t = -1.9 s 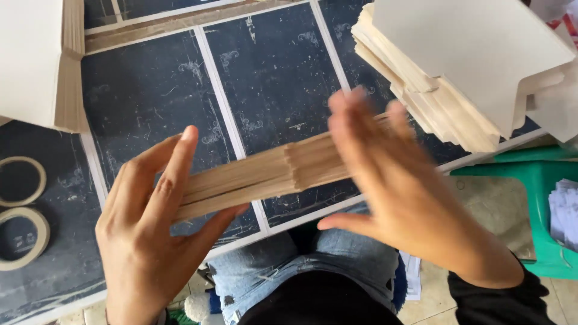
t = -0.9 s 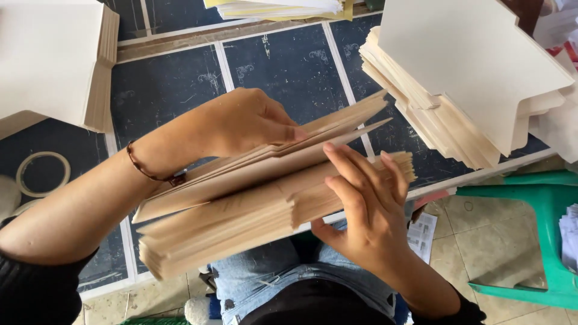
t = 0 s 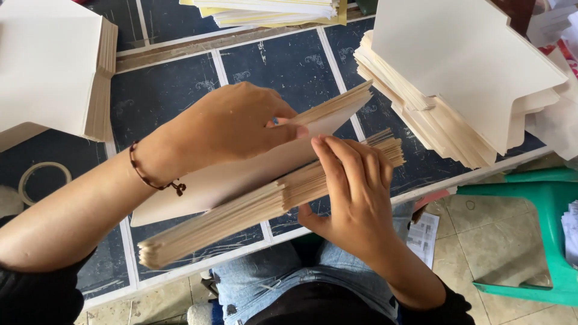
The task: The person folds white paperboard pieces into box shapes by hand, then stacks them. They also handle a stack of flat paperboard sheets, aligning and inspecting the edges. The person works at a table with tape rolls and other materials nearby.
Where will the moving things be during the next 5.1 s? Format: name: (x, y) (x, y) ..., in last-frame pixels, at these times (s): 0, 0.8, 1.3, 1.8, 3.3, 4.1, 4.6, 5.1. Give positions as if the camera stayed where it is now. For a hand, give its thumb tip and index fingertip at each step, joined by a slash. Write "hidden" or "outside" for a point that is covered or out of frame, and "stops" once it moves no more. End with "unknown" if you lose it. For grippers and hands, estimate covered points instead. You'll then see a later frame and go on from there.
stack of white die-cut paperboard sheets: (275, 179) (275, 174) (272, 172) (272, 177) (273, 186) (273, 168) (247, 155) (197, 122)
left hand: (305, 128)/(294, 128) (322, 116)/(303, 120) (315, 132)/(309, 142) (303, 126)/(305, 140) (317, 148)/(305, 160) (301, 208)/(314, 112) (288, 171)/(251, 135) (140, 182)/(155, 160)
right hand: (297, 198)/(316, 143) (299, 194)/(316, 145) (297, 190)/(308, 147) (300, 197)/(312, 147) (295, 194)/(325, 134) (309, 210)/(339, 112) (394, 176)/(428, 139) (316, 177)/(340, 143)

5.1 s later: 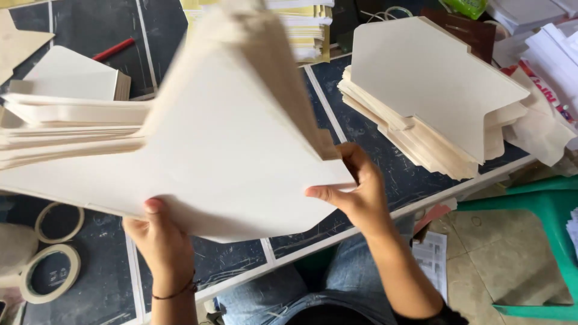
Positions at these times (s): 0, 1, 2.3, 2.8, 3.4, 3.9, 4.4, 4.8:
stack of white die-cut paperboard sheets: (203, 149) (228, 188) (266, 188) (269, 207) (271, 199) (281, 211) (249, 200) (253, 207)
left hand: (154, 203)/(167, 186) (165, 245)/(112, 188) (213, 239)/(169, 186) (230, 250)/(172, 216) (232, 247)/(181, 209) (229, 253)/(211, 227) (175, 242)/(177, 208) (172, 237)/(184, 214)
right hand: (310, 191)/(330, 159) (312, 198)/(330, 129) (346, 194)/(369, 133) (313, 268)/(338, 166) (304, 264)/(310, 147) (238, 259)/(230, 237) (220, 258)/(219, 230) (214, 280)/(217, 253)

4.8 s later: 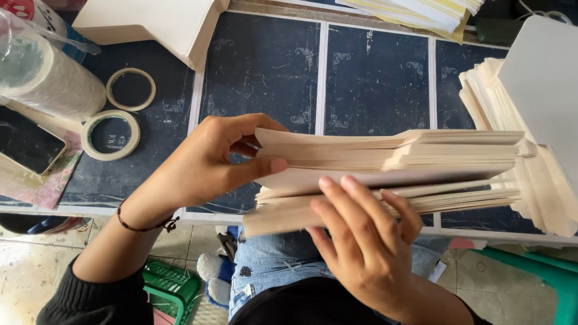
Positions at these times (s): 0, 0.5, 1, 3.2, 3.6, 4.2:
stack of white die-cut paperboard sheets: (384, 173) (385, 184) (388, 193) (396, 193) (403, 179) (383, 177)
left hand: (286, 165)/(294, 145) (289, 187)/(299, 157) (294, 195)/(307, 164) unknown
right hand: (305, 226)/(317, 201) (305, 233)/(319, 192) (318, 228)/(314, 202) (340, 225)/(328, 205) (331, 230)/(329, 189) (366, 245)/(343, 192)

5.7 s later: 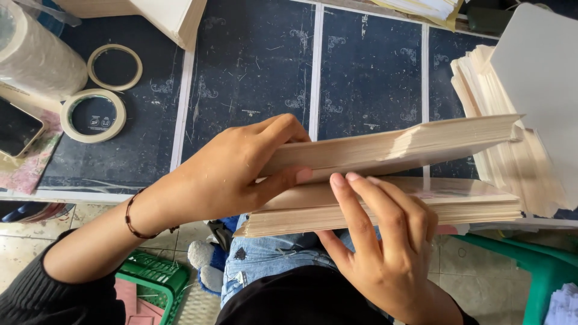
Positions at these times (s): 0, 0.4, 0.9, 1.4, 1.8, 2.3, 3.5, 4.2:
stack of white die-cut paperboard sheets: (384, 173) (387, 189) (382, 173) (375, 137) (383, 173) (407, 183) (419, 186) (422, 157)
left hand: (308, 175)/(300, 153) (315, 176)/(308, 169) (305, 200)/(285, 142) (317, 156)/(290, 101) (316, 195)/(280, 75) (335, 193)/(312, 89) (357, 195)/(325, 110) (304, 152)/(356, 134)
right hand: (316, 230)/(335, 175) (319, 214)/(344, 156) (326, 200)/(350, 151) (448, 175)/(505, 125) (464, 219)/(528, 153) (486, 233)/(545, 172) (392, 227)/(443, 153) (362, 181)/(367, 178)

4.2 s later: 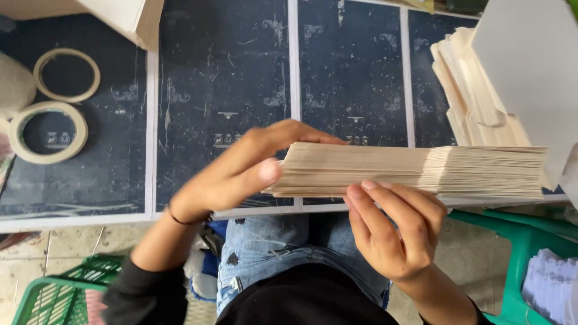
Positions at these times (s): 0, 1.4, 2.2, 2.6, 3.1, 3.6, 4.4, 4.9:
stack of white die-cut paperboard sheets: (411, 172) (415, 190) (413, 175) (411, 172) (412, 174) (412, 178) stops
left hand: (283, 187)/(339, 148) (326, 219)/(341, 165) (326, 198)/(337, 150) (332, 195)/(340, 150) (331, 201)/(344, 158) (330, 199)/(342, 158) (329, 194)/(341, 153) (330, 192)/(345, 162)
right hand: (349, 193)/(354, 191) (331, 222)/(334, 217) (325, 215)/(334, 201) (338, 225)/(339, 232) (320, 222)/(342, 228) (317, 240)/(327, 215) (324, 241)/(326, 234) (307, 242)/(332, 208)

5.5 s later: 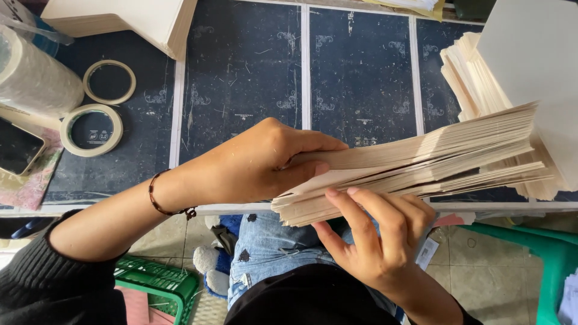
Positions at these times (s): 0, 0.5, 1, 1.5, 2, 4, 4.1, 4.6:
stack of white die-cut paperboard sheets: (408, 167) (406, 161) (407, 164) (410, 166) (409, 164) (399, 166) (395, 168) (403, 174)
left hand: (324, 165)/(348, 151) (325, 188)/(348, 147) (315, 160)/(340, 132) (320, 167)/(347, 149) (317, 168)/(344, 145) (347, 213)/(321, 150) (345, 206)/(311, 147) (342, 197)/(320, 87)
right hand: (316, 225)/(335, 191) (316, 217)/(335, 187) (323, 238)/(342, 204) (317, 222)/(335, 176) (317, 225)/(329, 189) (405, 215)/(446, 205) (465, 200)/outside (468, 209)/(536, 169)

